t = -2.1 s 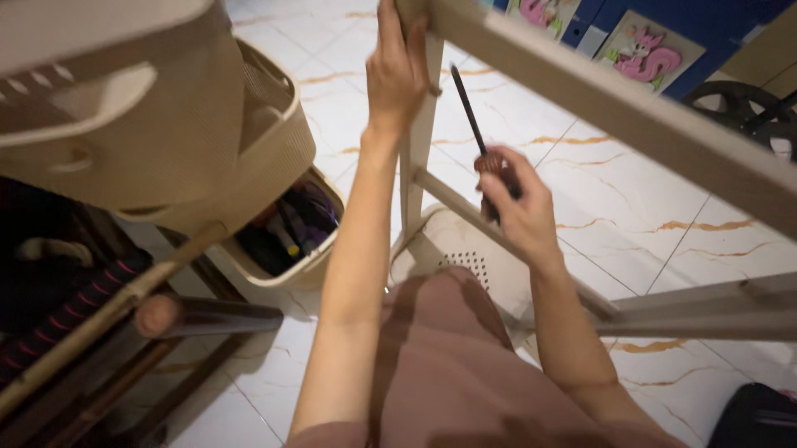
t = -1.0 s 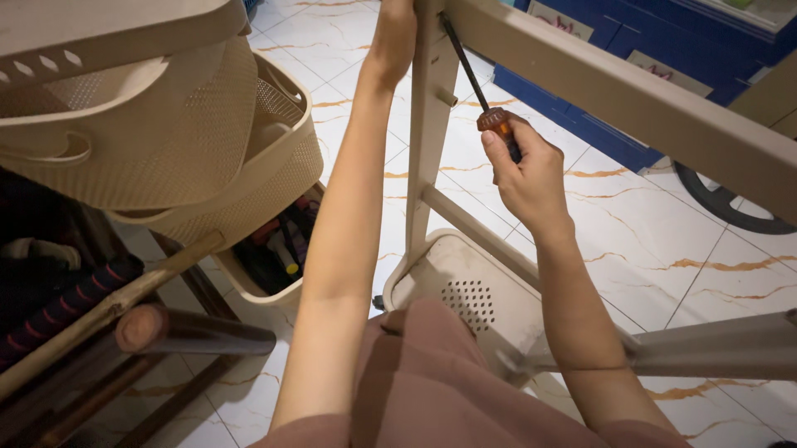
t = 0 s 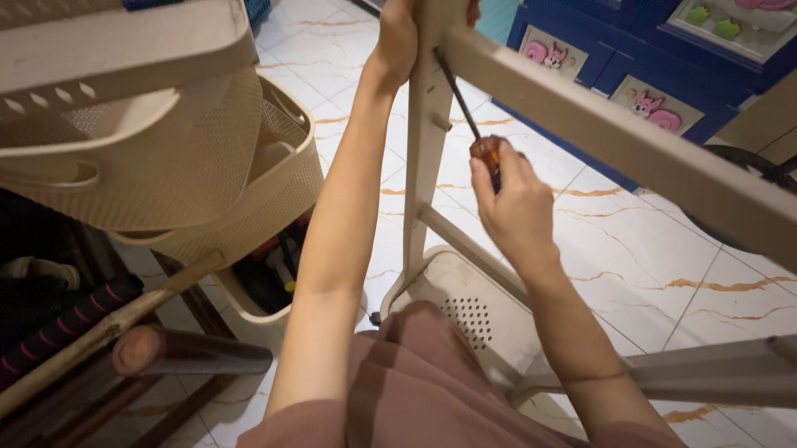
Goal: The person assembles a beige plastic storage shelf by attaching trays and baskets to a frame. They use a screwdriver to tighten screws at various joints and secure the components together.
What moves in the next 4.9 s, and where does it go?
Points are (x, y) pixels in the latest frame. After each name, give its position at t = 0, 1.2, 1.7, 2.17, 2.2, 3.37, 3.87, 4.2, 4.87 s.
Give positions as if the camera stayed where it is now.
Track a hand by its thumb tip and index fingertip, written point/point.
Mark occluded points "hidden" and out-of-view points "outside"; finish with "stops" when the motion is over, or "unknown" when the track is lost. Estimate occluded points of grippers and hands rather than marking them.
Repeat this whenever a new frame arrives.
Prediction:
screwdriver with brown handle: (482, 144) (463, 157) (474, 157) (476, 158) (476, 158) (456, 156) (467, 149) (463, 172) (485, 188)
beige top frame section with crossbar: (635, 149) hidden (619, 143) (620, 152) (619, 152) (616, 145) (609, 139) (603, 134) (592, 124)
right hand: (475, 164)/(491, 145) (472, 165)/(452, 171) (470, 174)/(477, 161) (473, 177)/(478, 165) (474, 177)/(479, 163) (454, 171)/(446, 170) (474, 154)/(449, 163) (467, 186)/(458, 192) (486, 201)/(476, 198)

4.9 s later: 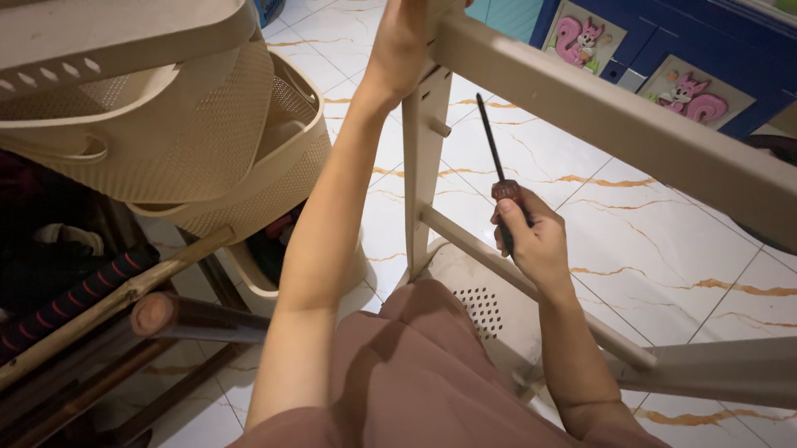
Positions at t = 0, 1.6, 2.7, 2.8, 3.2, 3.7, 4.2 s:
screwdriver with brown handle: (503, 187) (544, 274) (771, 295) (769, 251) (673, 229) (511, 207) (673, 258)
beige shelf frame with base tray: (517, 279) hidden (566, 254) (572, 240) (570, 220) (561, 233) (562, 242)
right hand: (504, 201)/(493, 196) (538, 290)/(538, 279) (738, 270)/(759, 285) (741, 231)/(768, 238) (649, 207)/(664, 208) (477, 199)/(499, 197) (617, 252)/(657, 250)

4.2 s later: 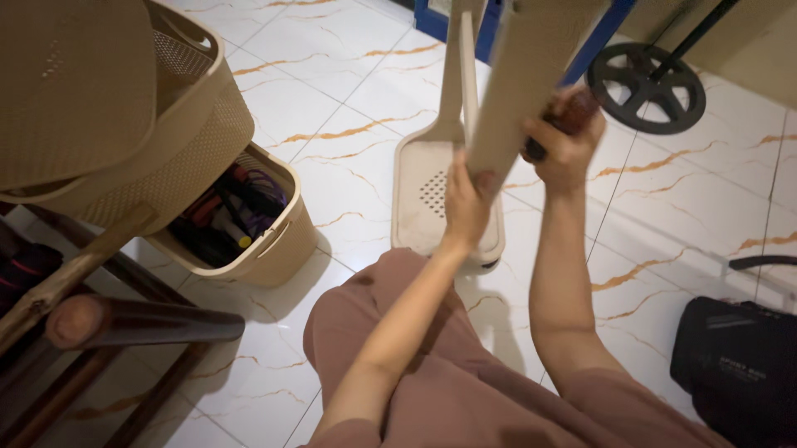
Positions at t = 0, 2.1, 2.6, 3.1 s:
screwdriver with brown handle: (572, 115) (715, 283) (481, 70) (465, 35)
beige shelf frame with base tray: (479, 137) (504, 181) (501, 170) (500, 140)
left hand: (485, 174)/(461, 150) (415, 57)/(396, 35) outside outside
right hand: (527, 125)/(558, 112) (743, 257)/(762, 238) (480, 87)/(478, 74) (464, 52)/(465, 39)

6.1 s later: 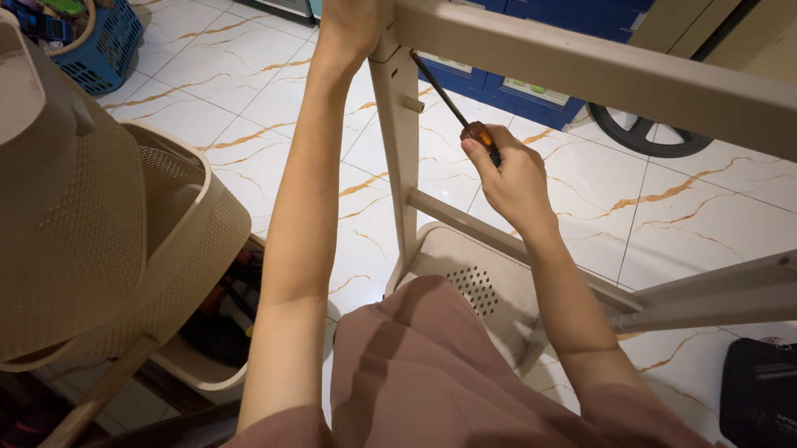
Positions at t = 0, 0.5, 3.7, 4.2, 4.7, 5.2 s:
screwdriver with brown handle: (472, 131) (449, 129) hidden hidden hidden outside
beige shelf frame with base tray: (511, 249) hidden (320, 263) stops
beige top frame section with crossbar: (604, 75) hidden hidden hidden outside outside
right hand: (469, 142)/(476, 136) (451, 126)/(444, 144) unknown

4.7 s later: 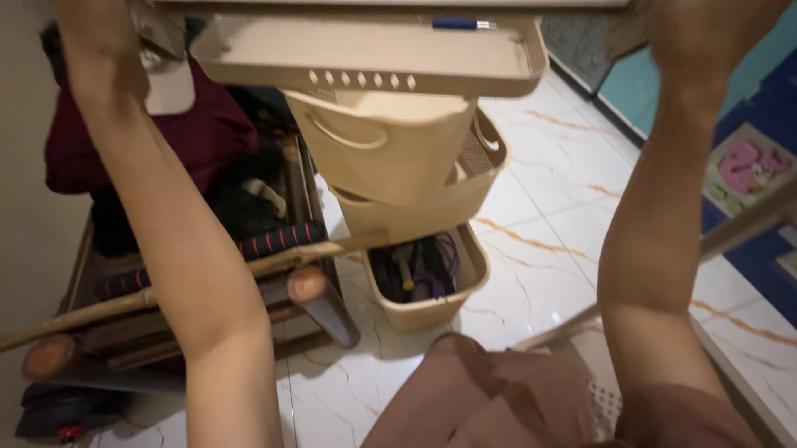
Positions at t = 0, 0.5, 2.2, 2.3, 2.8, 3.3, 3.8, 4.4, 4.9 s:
screwdriver with brown handle: hidden outside hidden outside (656, 337) (652, 334) (651, 329) stops
beige shelf frame with base tray: (710, 330) (710, 330) (710, 330) (710, 330) (757, 368) (773, 371) (777, 375) (780, 371) outside
beige top frame section with crossbar: (386, 5) (363, 10) hidden hidden hidden hidden hidden hidden hidden
left hand: outside outside (599, 147)/(597, 140) (623, 176)/(627, 159) (670, 237)/(666, 228) (690, 245)/(669, 251) (699, 247)/(685, 252) (709, 242)/(691, 250) (740, 234)/(728, 233)
right hand: (643, 0)/outside (566, 1)/outside outside outside (651, 342)/(658, 337) (646, 338)/(655, 335) (645, 334)/(653, 330) (646, 331)/(639, 334) (640, 331)/(657, 326)

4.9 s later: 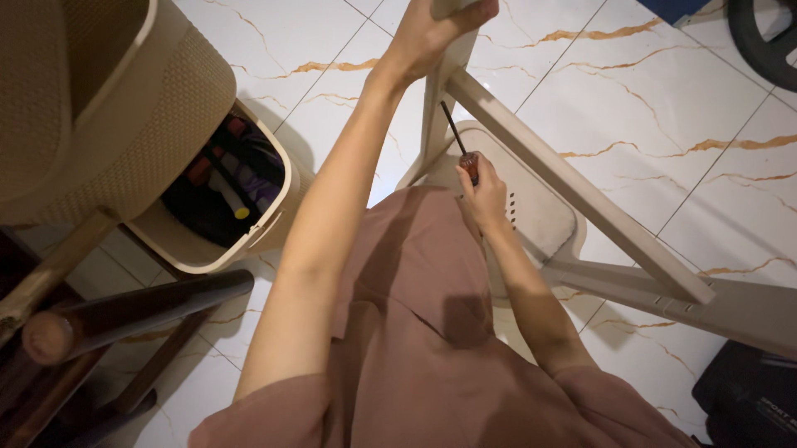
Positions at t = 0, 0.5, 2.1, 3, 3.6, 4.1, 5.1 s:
screwdriver with brown handle: (466, 158) (465, 155) (470, 162) (487, 150) (488, 171) (544, 279) (564, 127)
beige shelf frame with base tray: (567, 187) (573, 180) (570, 173) (585, 177) hidden hidden (506, 103)
left hand: (491, 15)/(485, 16) (487, 11)/(486, 16) (475, 16)/(475, 15) (496, 14)/(497, 16) unknown
right hand: (459, 168)/(476, 152) (458, 163)/(472, 149) (467, 171)/(467, 180) (479, 157)/(477, 167) (482, 182)/(480, 186) (529, 261)/(558, 266) (540, 124)/(560, 117)

